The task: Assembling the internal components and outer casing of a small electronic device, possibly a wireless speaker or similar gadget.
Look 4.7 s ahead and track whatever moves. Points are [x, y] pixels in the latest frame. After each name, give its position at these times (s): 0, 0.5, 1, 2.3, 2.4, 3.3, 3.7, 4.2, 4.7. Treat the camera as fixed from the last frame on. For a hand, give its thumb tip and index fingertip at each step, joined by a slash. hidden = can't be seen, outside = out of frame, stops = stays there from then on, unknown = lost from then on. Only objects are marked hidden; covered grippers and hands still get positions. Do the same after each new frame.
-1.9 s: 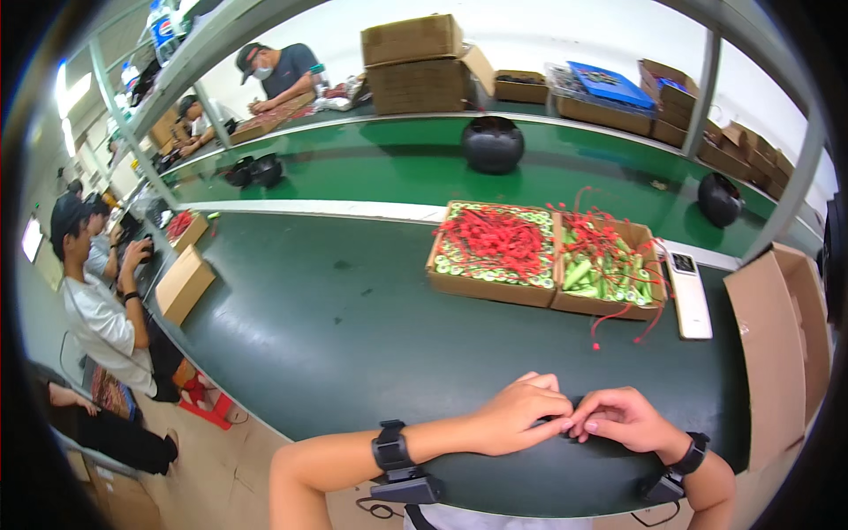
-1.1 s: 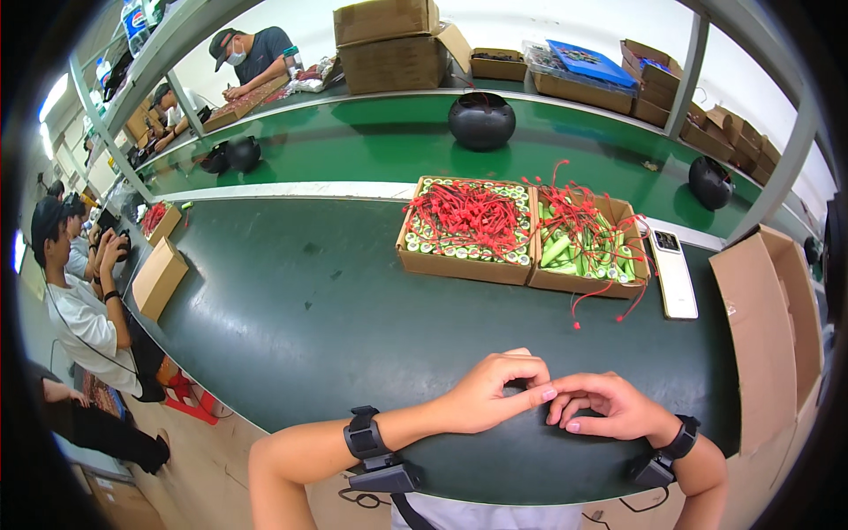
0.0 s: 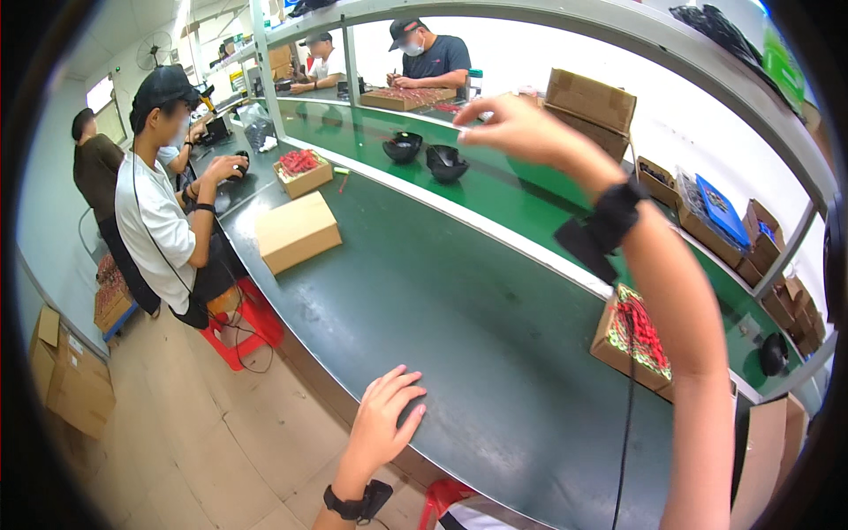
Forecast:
black casing half with red wires: [401, 147] [401, 147] [420, 147] [622, 438] [633, 437] [696, 454] [681, 453] stops
plain black casing half: [447, 164] [456, 160] [461, 165] [648, 444] [656, 445] [735, 449] stops
left hand: [425, 411]/[426, 396] [407, 402]/[406, 368] [405, 403]/[402, 376] [592, 491]/[570, 372] [594, 496]/[582, 374] [635, 503]/[692, 436] [640, 494]/[670, 470] [642, 495]/[670, 471] [661, 479]/[673, 467]
right hand: [467, 148]/[464, 133] [451, 179]/[449, 160] [433, 165]/[435, 155] [613, 483]/[621, 456] [620, 486]/[628, 458] [705, 488]/[730, 451] [673, 496]/[685, 472] [687, 486]/[692, 476] [682, 473]/[694, 467]

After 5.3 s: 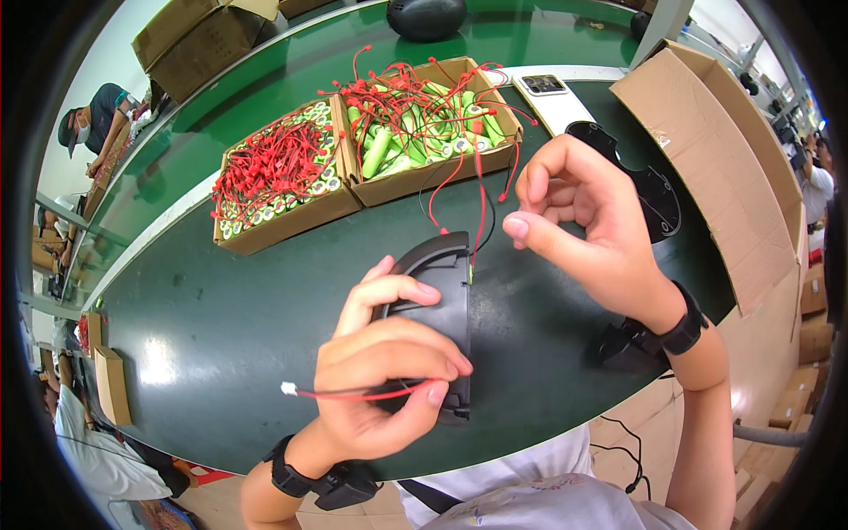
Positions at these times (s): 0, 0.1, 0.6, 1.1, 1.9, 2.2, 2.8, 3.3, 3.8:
black casing half with red wires: [432, 325] [437, 336] [437, 347] [455, 362] [458, 372] [464, 376] stops
left hand: [449, 377]/[443, 373] [452, 391]/[444, 387] [437, 385]/[437, 388] [464, 414]/[476, 402] [446, 424]/[452, 425] [448, 421]/[451, 419] [456, 431]/[458, 424] [461, 429]/[463, 423] [457, 429]/[456, 422]
right hand: [513, 214]/[534, 210] [508, 231]/[520, 224] [524, 308]/[524, 291] [521, 384]/[493, 372] [508, 362]/[472, 325] [510, 363]/[480, 324] [510, 355]/[479, 328] [514, 355]/[487, 322] [512, 365]/[481, 335]

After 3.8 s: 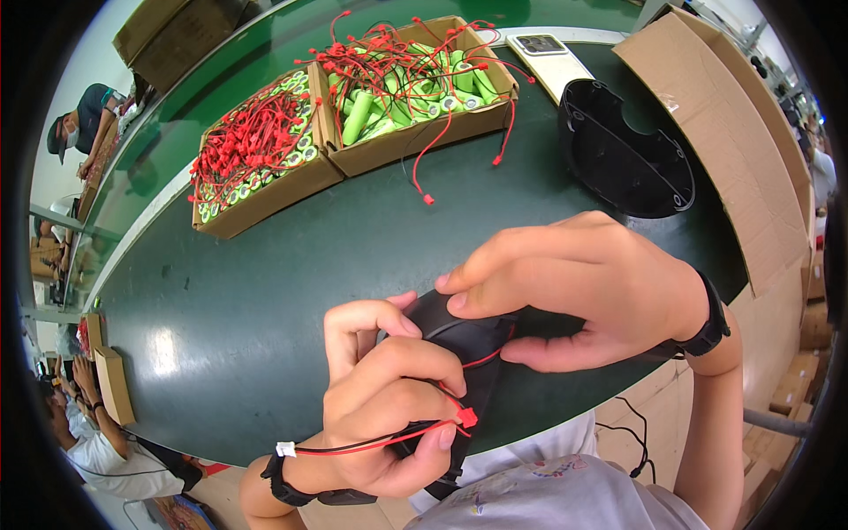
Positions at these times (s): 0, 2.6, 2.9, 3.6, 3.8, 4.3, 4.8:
black casing half with red wires: [456, 367] [427, 333] [429, 343] [416, 336] [406, 336] [421, 335] [425, 331]
plain black casing half: [624, 151] hidden [602, 245] [530, 285] [519, 299] [512, 330] [514, 326]
left hand: [453, 421]/[451, 414] [438, 316]/[421, 325] [440, 329]/[424, 335] [410, 366]/[410, 359] [397, 360]/[403, 364] [418, 369]/[421, 362] [416, 373]/[420, 364]

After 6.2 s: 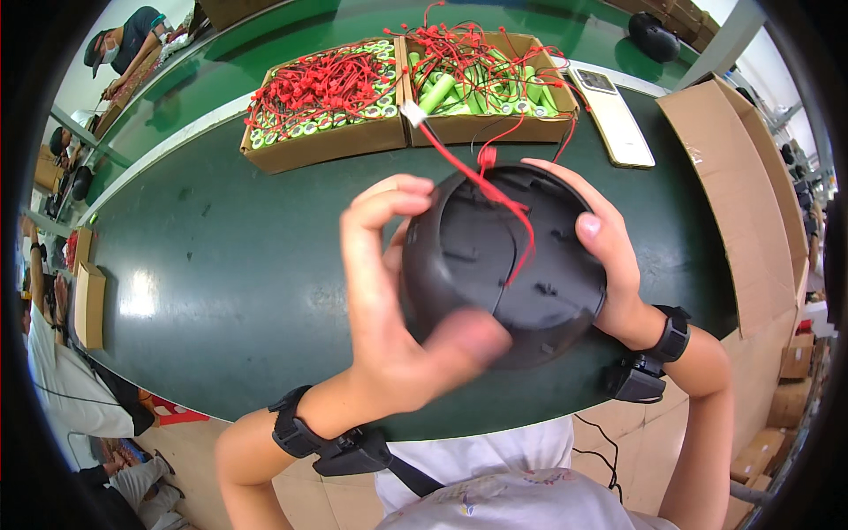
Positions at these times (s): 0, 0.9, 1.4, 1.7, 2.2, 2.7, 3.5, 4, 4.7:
black casing half with red wires: [460, 258] [490, 255] [493, 249] [488, 216] [492, 231] [502, 222] hidden outside outside
plain black casing half: [553, 276] [581, 294] [563, 326] [527, 292] [508, 311] [514, 309] hidden outside outside
left hand: [510, 321]/[415, 181] [552, 389]/[442, 157] [522, 411]/[464, 169] [482, 354]/[466, 146] [464, 361]/[486, 169] [465, 318]/[508, 177] [384, 208]/[406, 189] [392, 220]/[412, 219] [401, 219]/[416, 209]
right hand: [578, 227]/[522, 169] [635, 159]/[530, 168] [642, 193]/[539, 172] [610, 188]/[537, 145] [583, 360]/[528, 155] [564, 338]/[550, 149] outside [531, 7]/[569, 2] outside

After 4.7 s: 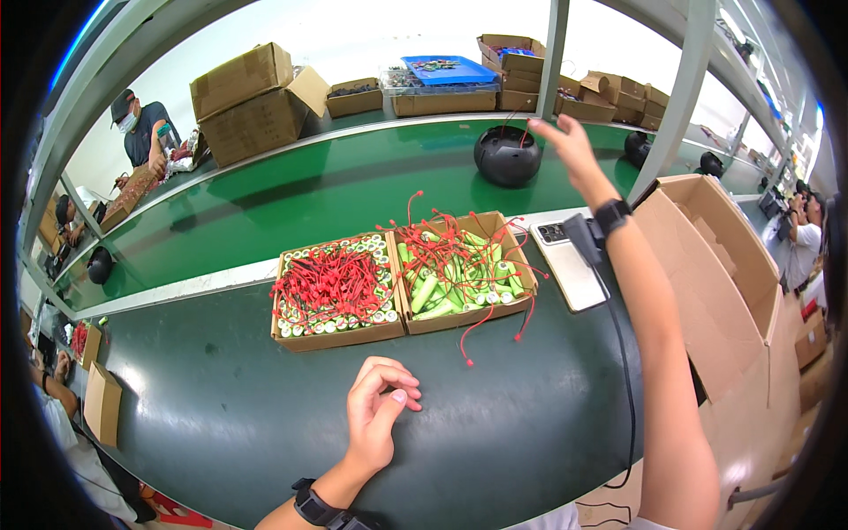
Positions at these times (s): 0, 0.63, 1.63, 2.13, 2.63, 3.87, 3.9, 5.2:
left hand: [404, 393]/[414, 383] [468, 447]/[473, 404] [487, 428]/[488, 408] [481, 423]/[488, 406] [482, 424]/[487, 405] [478, 428]/[490, 413] [478, 427]/[489, 413] [476, 426]/[490, 399]
right hand: [531, 123]/[562, 116] [473, 430]/[475, 444] [478, 422]/[481, 427] [485, 422]/[483, 414] [491, 477]/[448, 420] [487, 473]/[447, 422] stops

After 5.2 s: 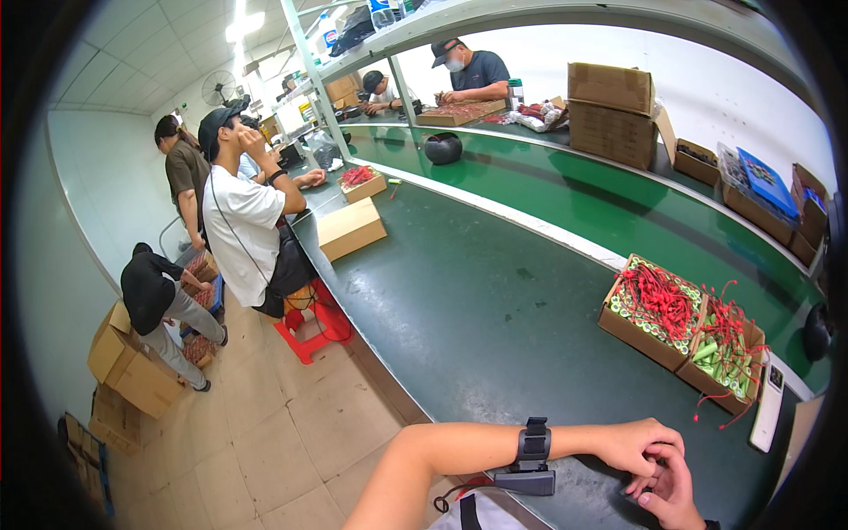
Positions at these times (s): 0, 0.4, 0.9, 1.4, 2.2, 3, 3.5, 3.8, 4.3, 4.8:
left hand: [652, 470]/[675, 458] [654, 470]/[676, 459] [655, 457]/[675, 459] [652, 457]/[678, 457] [640, 461]/[670, 457] [657, 437]/[658, 436] [656, 452]/[636, 452] [657, 455]/[641, 455] [663, 437]/[649, 443] [657, 441]/[647, 447]
right hand: [638, 497]/[648, 447] [640, 499]/[649, 450] [637, 498]/[651, 448] [637, 499]/[651, 445] [628, 494]/[636, 447] [661, 459]/[663, 429] [651, 466]/[653, 451] [651, 470]/[654, 454] [718, 422]/[723, 400] [712, 334]/[721, 319]

